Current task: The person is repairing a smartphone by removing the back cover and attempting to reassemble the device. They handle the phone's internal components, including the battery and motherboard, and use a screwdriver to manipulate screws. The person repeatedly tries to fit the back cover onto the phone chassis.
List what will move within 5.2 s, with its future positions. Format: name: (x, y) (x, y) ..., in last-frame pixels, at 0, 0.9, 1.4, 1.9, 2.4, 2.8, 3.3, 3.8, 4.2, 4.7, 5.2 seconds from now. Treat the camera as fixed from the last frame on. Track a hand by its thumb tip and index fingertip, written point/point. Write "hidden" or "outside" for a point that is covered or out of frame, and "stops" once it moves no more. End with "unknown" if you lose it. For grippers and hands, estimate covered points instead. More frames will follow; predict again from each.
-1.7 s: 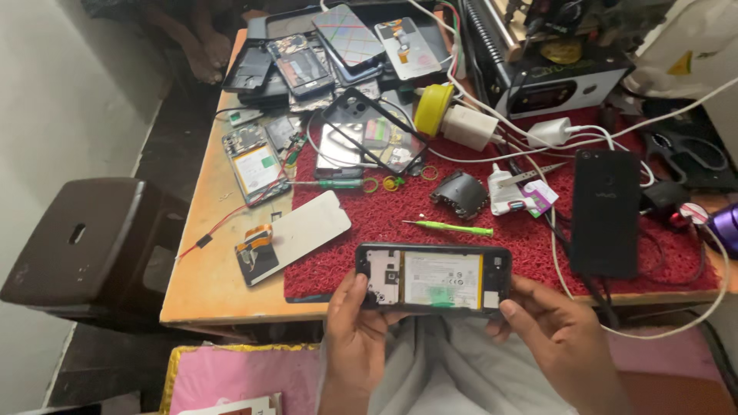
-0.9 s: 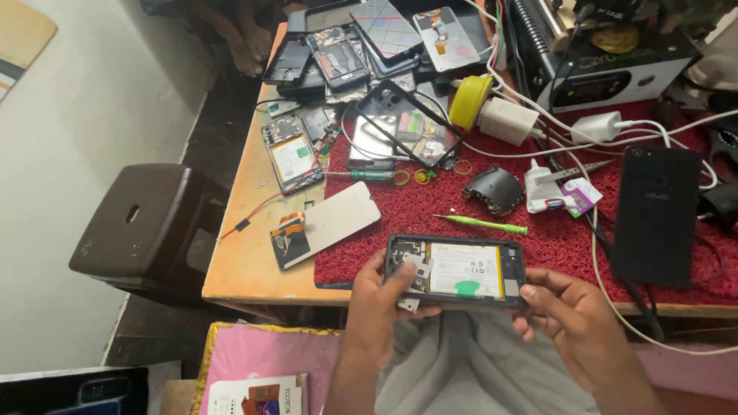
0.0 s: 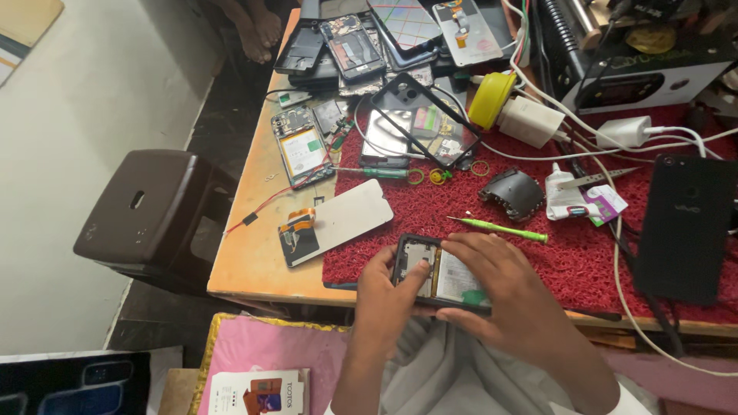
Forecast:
opened phone chassis with white battery: (452, 277) (451, 278) (453, 270) (448, 253) stops
black Vivo back cover: (685, 229) (685, 229) (685, 229) (685, 229) (685, 229) (685, 229) (691, 200) (652, 233) (495, 234) (482, 249) (456, 225)
black plastic phone rim frame: (452, 277) (451, 275) (458, 259) outside (607, 248) (461, 297) (431, 357) (421, 372) stops
left hand: (423, 262)/(422, 251) (419, 262)/(428, 253) (390, 242)/(420, 244) (418, 256)/(384, 214) (386, 257)/(383, 256) (369, 303)/(374, 277) (382, 347)/(381, 333) (376, 338)/(373, 330) (396, 291)/(387, 288) (411, 252)/(396, 218) (372, 252)/(369, 231)
right hand: (441, 316)/(447, 242) (433, 302)/(438, 244) (436, 300)/(445, 229) (726, 219)/outside (491, 319)/(515, 245) (421, 344)/(427, 263) (637, 230)/(732, 185) (733, 260)/(617, 215) (507, 266)/(487, 229) (538, 230)/(473, 235) (490, 269)/(471, 234)

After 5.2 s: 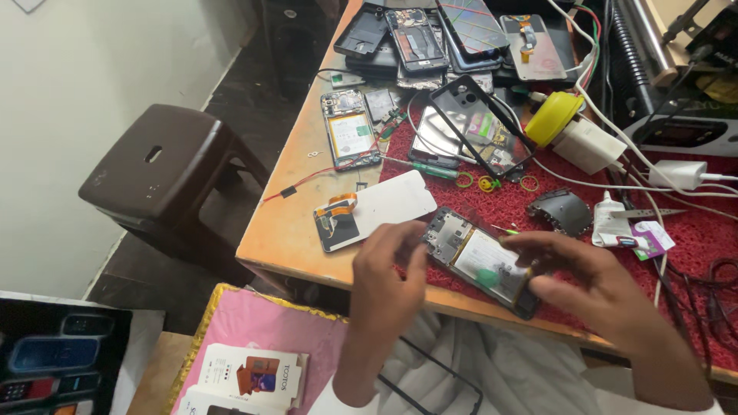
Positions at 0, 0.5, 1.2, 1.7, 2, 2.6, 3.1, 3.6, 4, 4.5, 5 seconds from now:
opened phone chassis with white battery: (482, 261) (483, 264) (485, 262) (486, 262) (483, 264) (464, 250) (483, 272) (493, 275) stops
black Vivo back cover: (507, 236) (523, 246) (523, 238) (532, 239) (518, 216) (503, 201) (488, 194) (507, 189) (507, 227) (510, 236) (534, 233)
left hand: (422, 248)/(423, 226) (435, 262)/(437, 226) (433, 257)/(434, 229) (452, 269)/(449, 236) (432, 257)/(446, 230) (421, 255)/(443, 221) (444, 272)/(450, 238) (457, 269)/(454, 240) (452, 249)/(441, 208) (463, 243)/(452, 209) (470, 216)/(464, 187)
right hand: (537, 287)/(517, 249) (551, 256)/(523, 243) (547, 250)/(523, 231) (545, 259)/(529, 229) (514, 252)/(527, 211) (450, 295)/(455, 250) (489, 248)/(490, 218) (513, 224)/(524, 182) (545, 236)/(509, 226) (554, 232)/(505, 234) (581, 243)/(529, 230)

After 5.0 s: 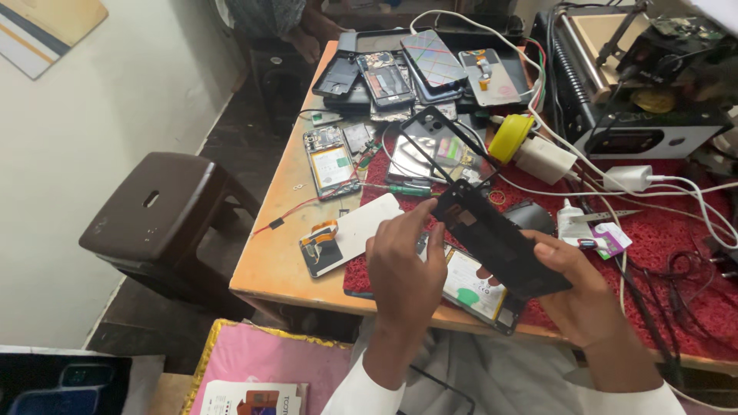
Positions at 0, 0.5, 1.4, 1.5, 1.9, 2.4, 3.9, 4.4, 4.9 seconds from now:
black Vivo back cover: (499, 240) (506, 240) (507, 243) (505, 244) (503, 242) (482, 234) (463, 267) (473, 235) (492, 219)
left hand: (441, 229)/(433, 204) (449, 231)/(447, 221) (452, 232)/(444, 191) (451, 232)/(443, 191) (449, 244)/(442, 189) (421, 243)/(411, 204) (432, 217)/(424, 240) (434, 233)/(448, 201) (434, 217)/(447, 207)
right hand: (544, 246)/(499, 238) (550, 248)/(506, 239) (550, 244)/(502, 240) (549, 243)/(501, 243) (544, 241)/(505, 235) (517, 255)/(494, 235) (460, 323)/(484, 257) (516, 235)/(496, 239) (528, 221)/(537, 211)

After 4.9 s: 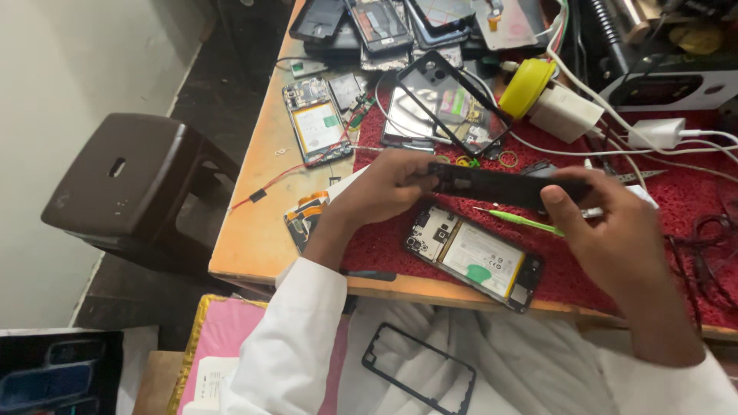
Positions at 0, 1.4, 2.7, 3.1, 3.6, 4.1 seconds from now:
black Vivo back cover: (502, 188) (508, 189) hidden (584, 175) (573, 172) (564, 172)
black plastic phone rim frame: (419, 369) (419, 369) (413, 369) (451, 382) (459, 351) (467, 332)
left hand: (434, 187)/(448, 175) (435, 189)/(452, 177) (405, 398)/(433, 334) outside/(464, 348) (444, 411)/(456, 252) (451, 386)/(448, 228)
right hand: (544, 189)/(553, 177) (461, 213)/(462, 202) unknown

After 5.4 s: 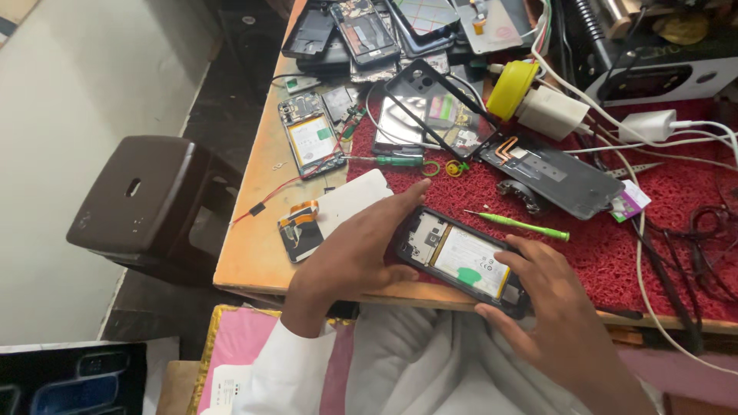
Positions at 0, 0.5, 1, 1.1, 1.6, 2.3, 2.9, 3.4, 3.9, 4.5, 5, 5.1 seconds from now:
black Vivo back cover: (551, 173) (551, 173) (551, 173) (551, 173) (551, 173) (548, 180) (490, 227) (478, 223) (479, 224) (493, 243) (480, 249) (482, 245)
black plastic phone rim frame: (464, 261) (464, 255) (462, 252) (461, 253) (462, 252) (458, 274) stops
left hand: (413, 284)/(424, 179) (409, 269)/(424, 189) (408, 270)/(422, 197) (407, 269)/(421, 197) (406, 270)/(420, 198) (401, 215)/(397, 200) (425, 219)/(422, 180) (410, 211)/(412, 194) (392, 206)/(393, 192) (429, 283)/(453, 192) (429, 280)/(457, 192) (426, 287)/(446, 185)
right hand: (482, 310)/(504, 253) (483, 306)/(503, 241) (479, 309)/(505, 229) (478, 309)/(505, 229) (527, 253)/(548, 193) (552, 225)/(568, 163) (504, 270)/(498, 233) (531, 237)/(529, 222) (533, 244)/(529, 236) (511, 278)/(504, 278) (483, 293)/(506, 220) (491, 289)/(516, 221)

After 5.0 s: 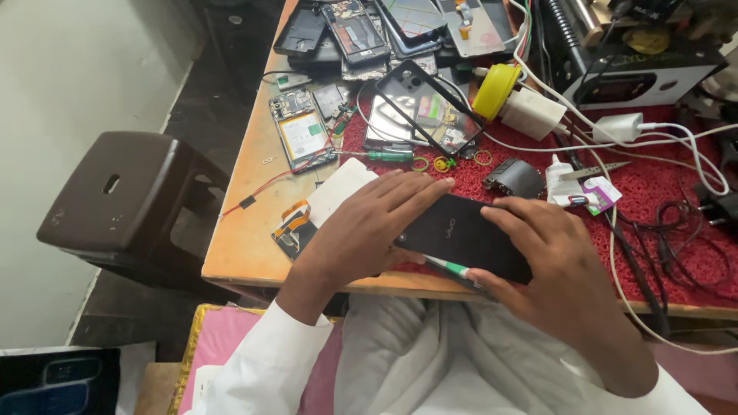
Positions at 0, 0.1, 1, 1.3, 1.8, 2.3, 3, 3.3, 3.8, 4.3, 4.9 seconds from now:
black Vivo back cover: (467, 234) (469, 230) (549, 211) (542, 224) (540, 245) (540, 256) (540, 251) (540, 250) (538, 279) (529, 247) (495, 201)
black plastic phone rim frame: (447, 272) (447, 272) (491, 226) (519, 232) (525, 247) (524, 255) (533, 273) (525, 282) (541, 283) (530, 249) (493, 203)
left hand: (419, 264)/(448, 177) (416, 271)/(438, 170) (466, 245)/(434, 111) (511, 249)/(470, 122) (522, 283)/(502, 159) (523, 300)/(506, 173) (517, 276)/(494, 169) (497, 265)/(488, 178) (489, 220)/(485, 193) (450, 195)/(463, 192) (421, 193)/(432, 173)
right hand: (470, 275)/(492, 205) (477, 272)/(501, 206) (596, 254)/(556, 212) (564, 278)/(566, 219) (557, 311)/(557, 239) (558, 326)/(553, 253) (568, 333)/(549, 248) (585, 315)/(549, 250) (578, 300)/(524, 262) (594, 239)/(518, 245) (542, 175)/(530, 174)

